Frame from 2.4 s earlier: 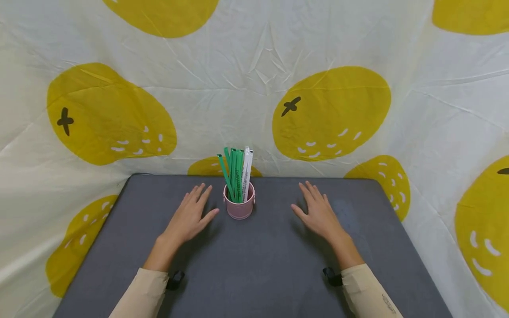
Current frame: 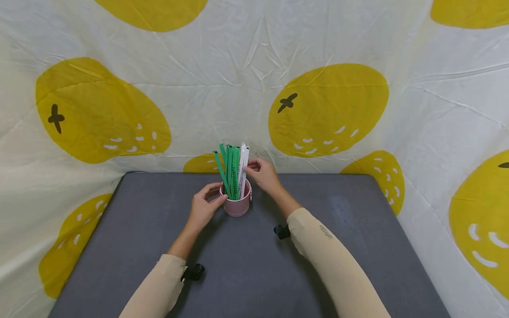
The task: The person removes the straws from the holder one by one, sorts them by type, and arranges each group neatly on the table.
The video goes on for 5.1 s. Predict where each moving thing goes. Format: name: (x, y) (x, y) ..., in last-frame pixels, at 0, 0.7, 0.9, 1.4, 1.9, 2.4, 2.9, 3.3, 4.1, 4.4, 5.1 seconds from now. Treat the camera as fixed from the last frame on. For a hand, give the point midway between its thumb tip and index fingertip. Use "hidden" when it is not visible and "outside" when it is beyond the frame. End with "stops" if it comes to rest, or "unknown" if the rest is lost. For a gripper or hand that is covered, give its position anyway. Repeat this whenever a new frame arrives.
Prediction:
white paper-wrapped straw: (244, 174) (246, 175) (249, 169) (260, 152) (277, 145) (290, 161) (283, 188) (274, 198) (262, 211) (260, 212) (260, 214)
right hand: (249, 167) (251, 165) (254, 159) (267, 140) (286, 130) (298, 144) (289, 172) (280, 181) (266, 195) (264, 197) (264, 199)

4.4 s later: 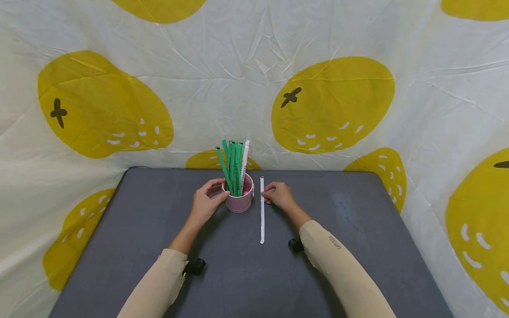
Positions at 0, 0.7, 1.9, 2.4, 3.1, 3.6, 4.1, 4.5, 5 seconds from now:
right hand: (267, 194) (266, 196) (266, 194) (266, 195) (268, 192) (268, 179) (259, 164) (251, 158) (251, 157)

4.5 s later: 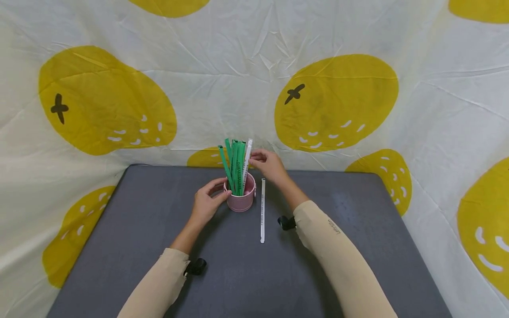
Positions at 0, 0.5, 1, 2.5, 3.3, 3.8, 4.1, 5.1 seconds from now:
white paper-wrapped straw: (246, 167) (246, 167) (246, 165) (278, 154) (281, 192) (273, 208) (271, 212) (268, 216)
right hand: (254, 158) (253, 158) (253, 154) (292, 134) (291, 171) (281, 186) (278, 190) (274, 195)

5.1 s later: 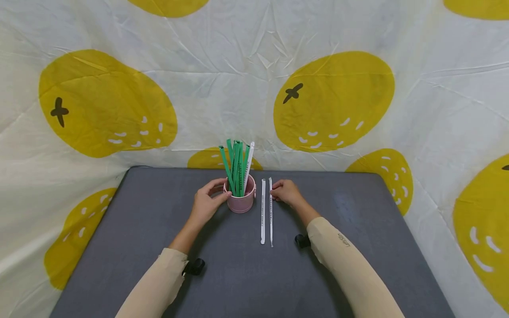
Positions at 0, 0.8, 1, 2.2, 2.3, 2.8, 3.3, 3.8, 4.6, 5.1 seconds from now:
white paper-wrapped straw: (248, 169) (248, 169) (248, 169) (248, 169) (248, 169) (248, 169) (248, 169) (248, 171) (252, 164) (263, 150)
right hand: (276, 192) (277, 193) (279, 193) (276, 191) (277, 190) (272, 172) (261, 160) (254, 160) (260, 150) (272, 135)

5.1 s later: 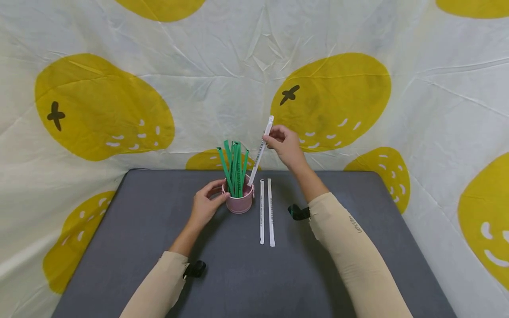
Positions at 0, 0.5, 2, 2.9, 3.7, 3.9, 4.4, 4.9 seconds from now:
white paper-wrapped straw: (261, 151) (275, 150) (281, 209) (280, 216) stops
right hand: (270, 135) (287, 132) (289, 189) (286, 197) stops

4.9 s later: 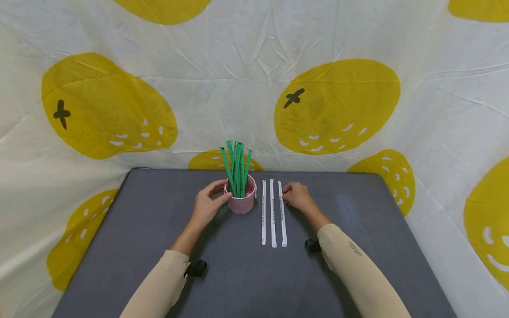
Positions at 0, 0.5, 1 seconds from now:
right hand: (289, 195) (285, 185) (269, 170)

